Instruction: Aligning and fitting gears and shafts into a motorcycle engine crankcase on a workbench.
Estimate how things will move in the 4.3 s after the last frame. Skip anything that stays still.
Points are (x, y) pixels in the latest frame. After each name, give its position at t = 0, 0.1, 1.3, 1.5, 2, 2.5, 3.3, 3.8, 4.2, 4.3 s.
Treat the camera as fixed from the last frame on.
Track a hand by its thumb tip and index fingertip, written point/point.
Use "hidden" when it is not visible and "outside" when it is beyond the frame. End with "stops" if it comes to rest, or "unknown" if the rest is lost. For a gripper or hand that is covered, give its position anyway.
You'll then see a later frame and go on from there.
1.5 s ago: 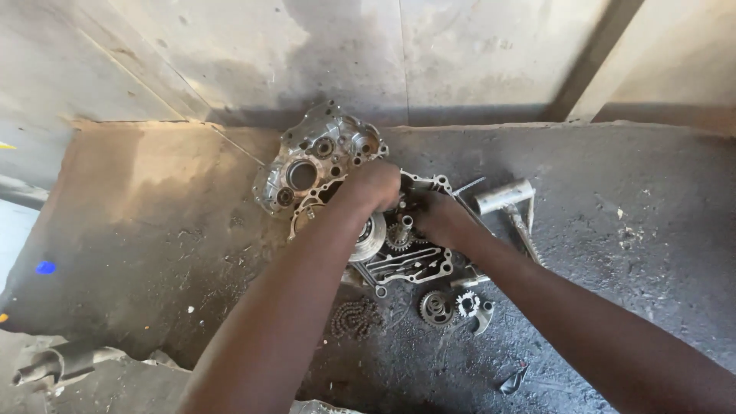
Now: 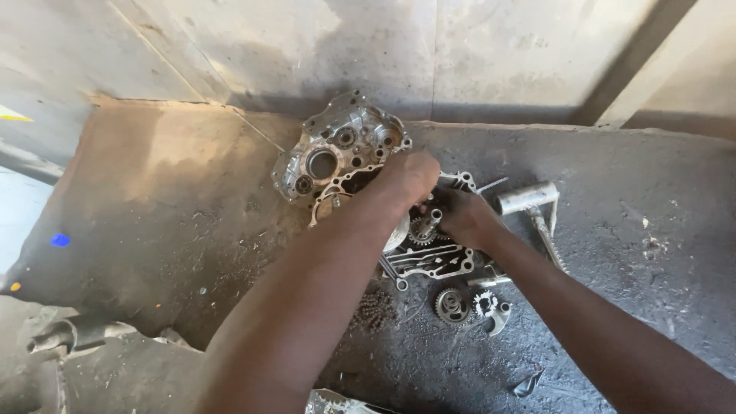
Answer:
left hand: (425, 184)/(425, 192) (428, 181)/(428, 192) (426, 192)/(424, 186) (421, 198)/(419, 191) (419, 193)/(419, 193) (421, 195)/(423, 198) (427, 178)/(430, 192) (429, 170)/(433, 186) (426, 191)/(422, 192) (415, 202)/(415, 192)
right hand: (431, 214)/(439, 210) (428, 214)/(437, 210) (432, 220)/(433, 205) (428, 216)/(432, 207) (431, 213)/(436, 209) (427, 224)/(433, 215) (428, 222)/(434, 218) (431, 220)/(438, 218) (424, 214)/(427, 213) (421, 213)/(423, 212)

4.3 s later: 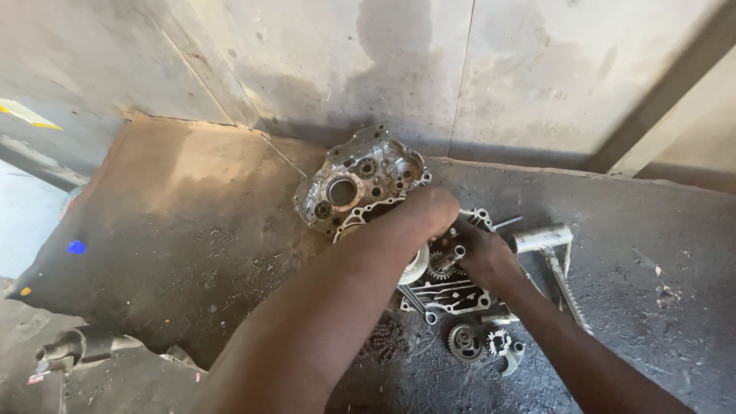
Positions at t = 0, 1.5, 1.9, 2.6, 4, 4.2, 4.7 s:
left hand: (434, 234)/(434, 225) (438, 232)/(436, 224) (448, 199)/(428, 202) (427, 236)/(417, 226) (431, 236)/(419, 236) stops
right hand: (442, 246)/(442, 245) (444, 257)/(442, 232) (462, 234)/(452, 214) (428, 229)/(433, 221) (462, 268)/(463, 268) (462, 270)/(470, 272) (450, 265)/(449, 265)

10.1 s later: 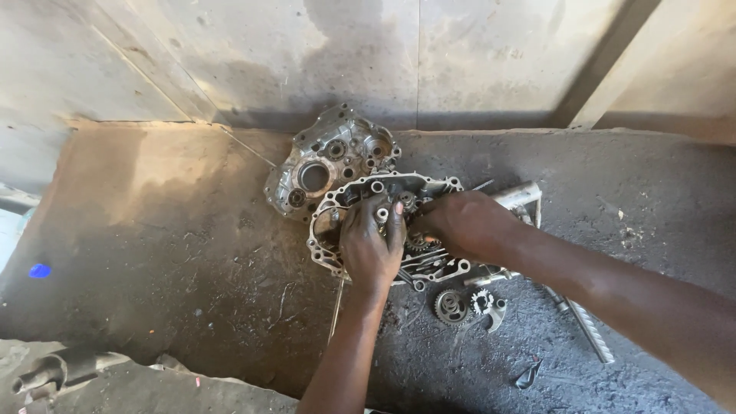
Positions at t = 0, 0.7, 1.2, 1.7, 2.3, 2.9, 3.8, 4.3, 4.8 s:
left hand: (397, 205)/(387, 200) (399, 206)/(388, 207) (397, 204)/(388, 203) (393, 199)/(392, 202) (388, 199)/(385, 206) stops
right hand: (427, 234)/(423, 239) (431, 235)/(428, 242) (436, 236)/(437, 238) (426, 234)/(427, 237) (421, 241)/(436, 243) (423, 237)/(437, 238) (411, 239)/(408, 231) (419, 236)/(413, 228) (428, 241)/(424, 238)

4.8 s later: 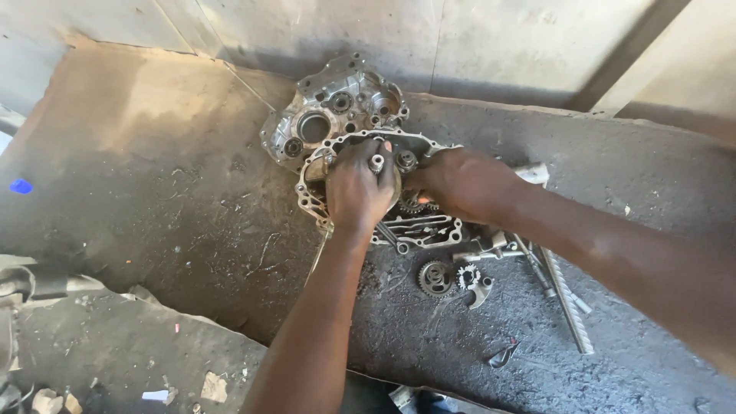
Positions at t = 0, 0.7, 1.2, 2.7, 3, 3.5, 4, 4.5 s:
transmission shaft with gears: (413, 201) (413, 201) (421, 182) stops
left hand: (389, 148)/(382, 164) (389, 148)/(384, 161) (399, 149)/(389, 135) (330, 120)/(341, 130) (320, 112)/(332, 119) (351, 140)/(321, 129) (332, 151)/(330, 160) (332, 151)/(335, 161)
right hand: (425, 201)/(422, 198) (421, 195)/(414, 197) (386, 250)/(393, 239) (380, 251)/(366, 266) (398, 245)/(386, 264) (412, 225)/(403, 246) (379, 250)/(367, 272) (359, 264)/(355, 295)

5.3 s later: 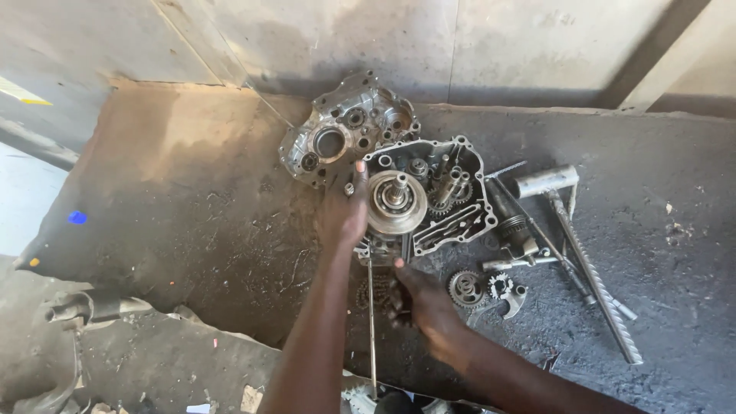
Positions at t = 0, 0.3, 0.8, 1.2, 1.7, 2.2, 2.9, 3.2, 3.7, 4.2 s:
left hand: (359, 163)/(355, 168) (361, 164)/(353, 151) (360, 160)/(353, 149) (351, 164)/(339, 168) (362, 172)/(349, 164) (363, 174)/(350, 165) (364, 165)/(366, 175) (363, 162)/(368, 176) (364, 155)/(361, 162) (359, 154)/(361, 166)
right hand: (401, 264)/(393, 289) (417, 253)/(401, 273) (387, 241)/(373, 257) (431, 249)/(419, 272) (411, 260)/(403, 278) (407, 264)/(401, 296) (480, 240)/(464, 247) (476, 222)/(466, 225) (389, 256)/(380, 265) (388, 245)/(381, 265)

